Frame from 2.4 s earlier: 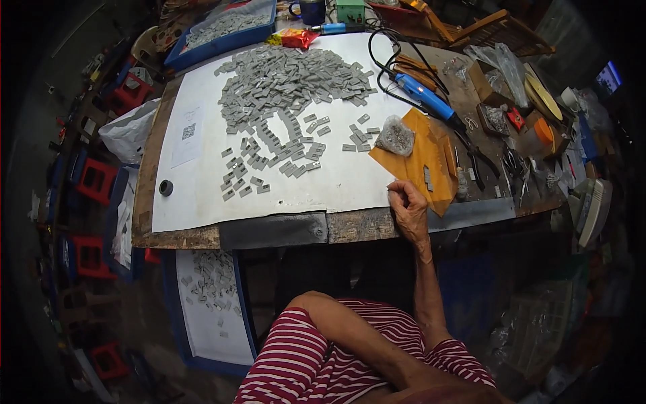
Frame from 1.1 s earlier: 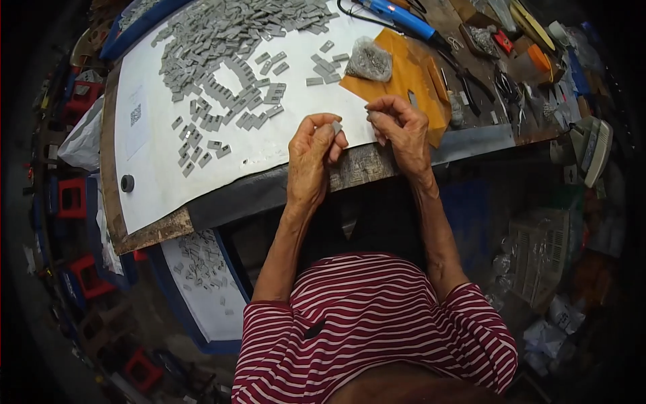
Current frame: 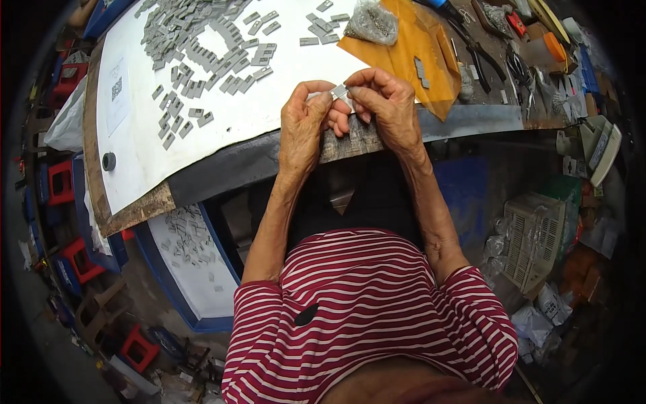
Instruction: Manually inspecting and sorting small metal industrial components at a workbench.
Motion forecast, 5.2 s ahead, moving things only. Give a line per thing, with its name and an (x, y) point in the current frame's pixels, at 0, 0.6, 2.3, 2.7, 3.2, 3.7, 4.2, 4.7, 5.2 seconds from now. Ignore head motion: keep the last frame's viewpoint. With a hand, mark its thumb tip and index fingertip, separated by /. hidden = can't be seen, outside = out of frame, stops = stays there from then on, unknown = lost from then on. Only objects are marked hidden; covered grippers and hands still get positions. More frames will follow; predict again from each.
grey rectangular plate: (340, 92) (340, 96) (347, 107) (351, 109) stops
left hand: (331, 93)/(335, 88) (328, 94)/(343, 87) (340, 109)/(341, 102) (343, 110)/(344, 104) (343, 111)/(346, 106) (345, 114)/(349, 107) (344, 111)/(347, 106) (346, 112)/(348, 109) (345, 119)/(344, 106)
right hand: (355, 91)/(348, 85) (355, 96)/(350, 90) (370, 105)/(364, 97) (370, 103)/(364, 98) (363, 111)/(360, 107) (363, 112)/(360, 110) (364, 104)/(353, 106) (363, 117)/(358, 108) (363, 117)/(358, 107)

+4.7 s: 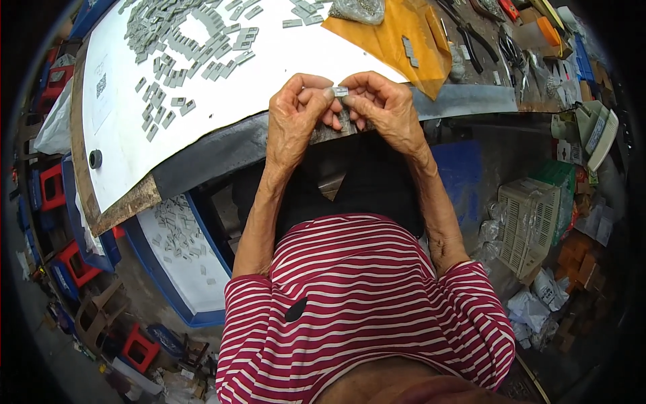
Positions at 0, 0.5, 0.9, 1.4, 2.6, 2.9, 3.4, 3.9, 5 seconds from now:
grey rectangular plate: (339, 92) (337, 91) (312, 86) (251, 66) hidden hidden hidden hidden (246, 67)
grey rectangular plate: (292, 23) (292, 23) (292, 23) (292, 23) (292, 23) (292, 23) (292, 27) (309, 48) (336, 77)
tiny metal clip: hidden hidden hidden hidden hidden hidden (399, 39) (368, 62) (352, 81)
left hand: (331, 92)/(332, 89) (330, 100)/(329, 87) (307, 89)/(304, 78) (245, 73)/(242, 67) (249, 66)/(246, 58) (281, 41)/(282, 32) (283, 31)/(285, 26) (303, 54)/(303, 45) (324, 70)/(324, 70)
right hand: (348, 98)/(343, 88) (349, 98)/(344, 87) (344, 93)/(338, 80) (350, 100)/(347, 87) (406, 40)/(410, 36) (409, 38)/(411, 34) (407, 42)/(404, 47) (374, 60)/(374, 69) (361, 79)/(356, 83)

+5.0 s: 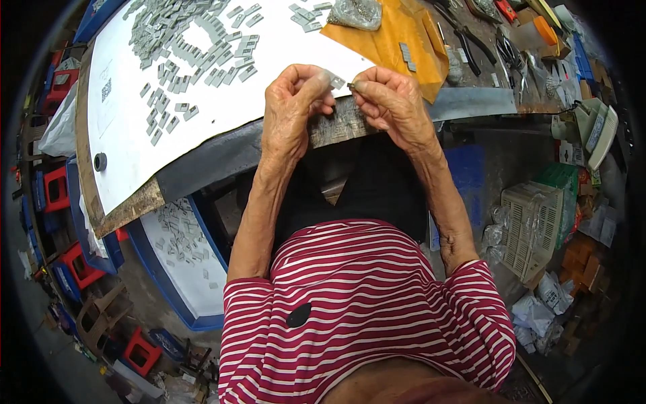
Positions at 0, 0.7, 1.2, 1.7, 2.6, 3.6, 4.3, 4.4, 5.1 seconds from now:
grey rectangular plate: (335, 82) (340, 88) (343, 90) (343, 91) (335, 89) (227, 92) stops
left hand: (323, 75)/(324, 76) (332, 85)/(329, 87) (335, 89)/(333, 89) (333, 91)/(332, 92) (331, 98)/(328, 85) (223, 101)/(218, 93) (223, 100)/(218, 92) (223, 99)/(218, 90) (219, 98)/(214, 89)
right hand: (360, 84)/(355, 88) (356, 86)/(355, 90) (356, 88)/(356, 89) (354, 89)/(348, 90) (348, 83)/(343, 86) (429, 47)/(425, 44) (406, 45)/(409, 40) stops

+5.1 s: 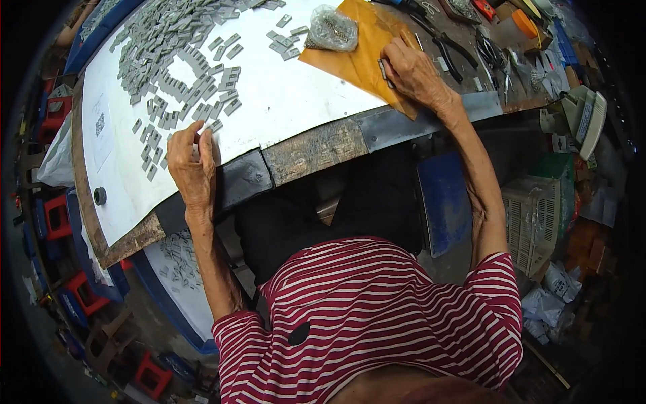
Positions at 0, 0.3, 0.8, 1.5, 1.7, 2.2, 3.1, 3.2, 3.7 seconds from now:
tiny metal clip: hidden hidden (385, 52) (388, 60) (384, 53) (374, 69) (355, 89) (356, 89) (352, 91)
left hand: (208, 133)/(202, 124) (202, 133)/(199, 125) (226, 121)/(228, 109) (386, 207)/(393, 196) (391, 177)/(402, 162) (363, 96)/(365, 86) (348, 83)/(349, 98) (348, 83)/(349, 100) (343, 86)/(346, 104)
right hand: (386, 60)/(391, 56) (387, 59)/(390, 55) (393, 55)/(395, 53) (394, 61)/(391, 64) (392, 56)/(389, 58) (381, 70)/(378, 76) (367, 86)/(366, 99) (367, 86)/(366, 99) (361, 89)/(361, 101)

